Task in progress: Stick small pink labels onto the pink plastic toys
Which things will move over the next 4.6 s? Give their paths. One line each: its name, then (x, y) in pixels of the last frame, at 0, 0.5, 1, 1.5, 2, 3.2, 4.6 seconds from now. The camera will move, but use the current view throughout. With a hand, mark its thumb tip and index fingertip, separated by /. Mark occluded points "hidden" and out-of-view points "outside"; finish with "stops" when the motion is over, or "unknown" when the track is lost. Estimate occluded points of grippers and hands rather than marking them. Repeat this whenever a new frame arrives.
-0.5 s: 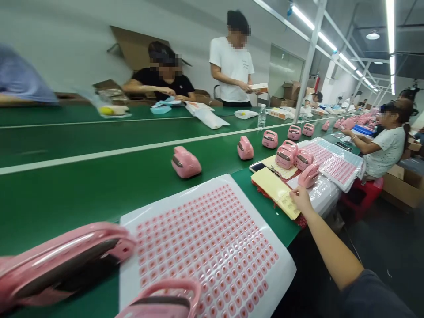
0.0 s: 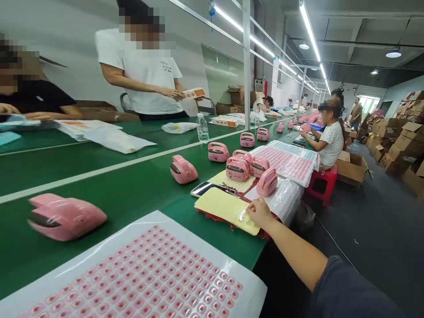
right hand: (246, 206)/(247, 207) (220, 238)/(228, 239) outside outside outside outside outside

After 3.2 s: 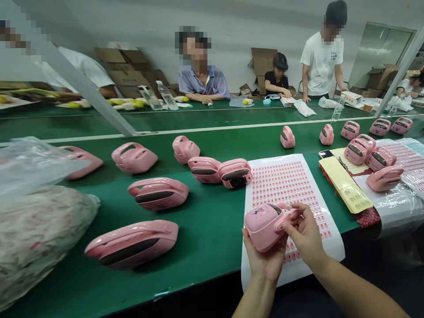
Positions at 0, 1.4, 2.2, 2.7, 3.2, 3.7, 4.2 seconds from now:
pink plastic toy with handle: (268, 226) (254, 228) (283, 246) (283, 247) (282, 247) (280, 249) (277, 253)
left hand: (251, 225)/(264, 212) (232, 230)/(246, 215) (284, 271)/(273, 220) (284, 275)/(273, 224) (283, 277)/(273, 224) (282, 279)/(272, 224) (276, 289)/(270, 232)
right hand: (281, 223)/(290, 207) (315, 245)/(311, 230) (291, 232)/(287, 202) (288, 236)/(276, 208) (289, 235)/(275, 204) (287, 236)/(269, 212) (287, 224)/(277, 197)

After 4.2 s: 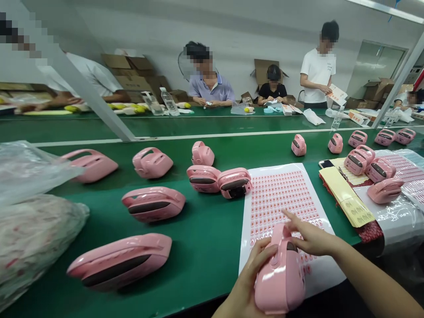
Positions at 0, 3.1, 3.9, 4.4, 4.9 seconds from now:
pink plastic toy with handle: (280, 274) (289, 145) stops
pink plastic toy with handle: (203, 155) hidden hidden (262, 225) (260, 228)
right hand: (289, 238)/(278, 209) (345, 197)/(345, 200) (346, 198)/(349, 203) stops

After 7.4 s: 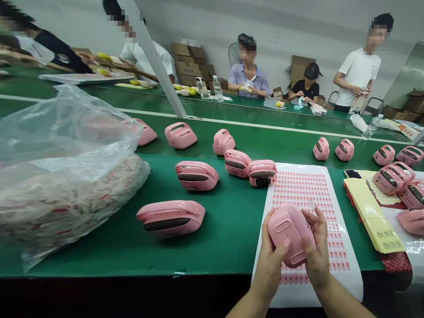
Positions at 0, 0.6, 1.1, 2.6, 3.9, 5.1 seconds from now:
left hand: (285, 235)/(275, 210) (279, 233)/(270, 212) (280, 235)/(270, 213) (283, 236)/(275, 213) (278, 234)/(275, 215) (273, 234)/(271, 213)
right hand: (303, 236)/(315, 208) (300, 243)/(313, 213) (299, 242)/(313, 213) (302, 237)/(314, 208) (299, 244)/(317, 211) (307, 232)/(316, 207)

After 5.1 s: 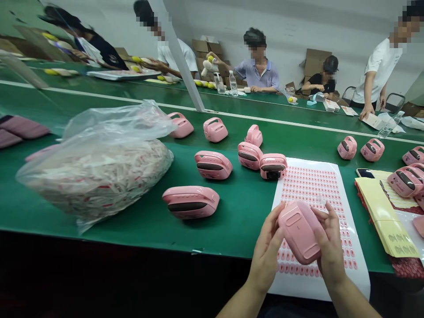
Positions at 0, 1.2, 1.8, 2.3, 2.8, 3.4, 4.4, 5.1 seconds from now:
pink plastic toy with handle: (301, 231) (292, 228) (291, 227) (291, 227) (291, 226) (288, 225) (296, 224) (291, 227)
left hand: (281, 224)/(281, 204) (282, 215)/(279, 204) (280, 215)/(277, 204) (279, 215)/(276, 204) (279, 214)/(276, 204) (271, 207)/(281, 206) (280, 216)/(292, 203) (278, 219)/(293, 207)
right hand: (315, 226)/(325, 203) (298, 222)/(303, 228) (297, 224)/(299, 228) (298, 223)/(299, 229) (299, 222)/(298, 227) (341, 262)/(344, 245) (316, 228)/(330, 215) (309, 238)/(312, 238)

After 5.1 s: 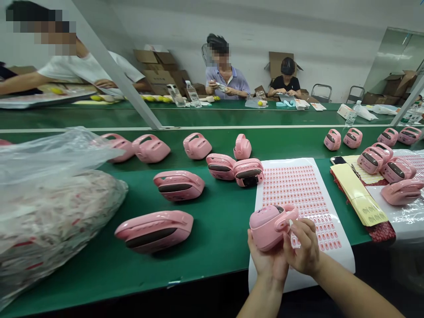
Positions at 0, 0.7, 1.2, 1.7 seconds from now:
pink plastic toy with handle: (271, 227) (256, 236) (279, 242) (289, 254)
left hand: (259, 223)/(273, 208) (233, 236)/(241, 222) (286, 267)/(263, 221) (290, 284)/(281, 234)
right hand: (289, 233)/(287, 232) (317, 259)/(314, 240) (311, 227)/(319, 206) (293, 242)/(289, 208)

